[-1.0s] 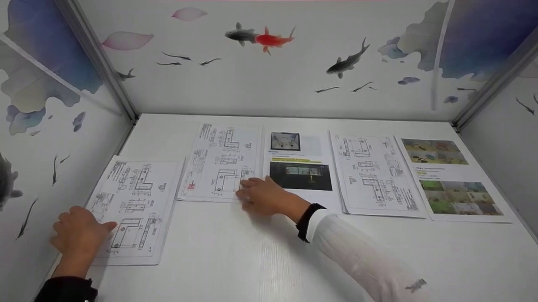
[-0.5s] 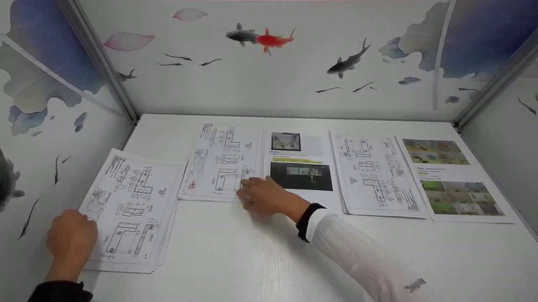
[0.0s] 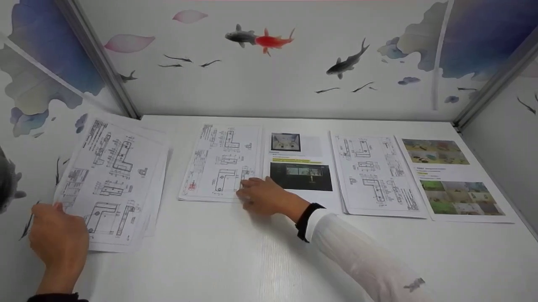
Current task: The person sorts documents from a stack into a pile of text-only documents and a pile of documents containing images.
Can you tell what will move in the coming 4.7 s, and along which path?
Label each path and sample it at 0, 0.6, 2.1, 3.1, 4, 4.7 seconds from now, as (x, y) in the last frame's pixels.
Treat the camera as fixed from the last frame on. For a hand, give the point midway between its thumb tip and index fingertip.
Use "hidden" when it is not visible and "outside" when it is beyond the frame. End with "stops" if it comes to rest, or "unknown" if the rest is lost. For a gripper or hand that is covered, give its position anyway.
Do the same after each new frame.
stack of technical drawing sheets: (113, 180) (112, 123) (219, 123) (230, 121) (215, 141) (220, 157)
left hand: (64, 208) (80, 187) (206, 168) (218, 172) (192, 172) (196, 180)
right hand: (245, 200) (237, 171) (269, 166) (278, 162) (286, 190) (290, 206)

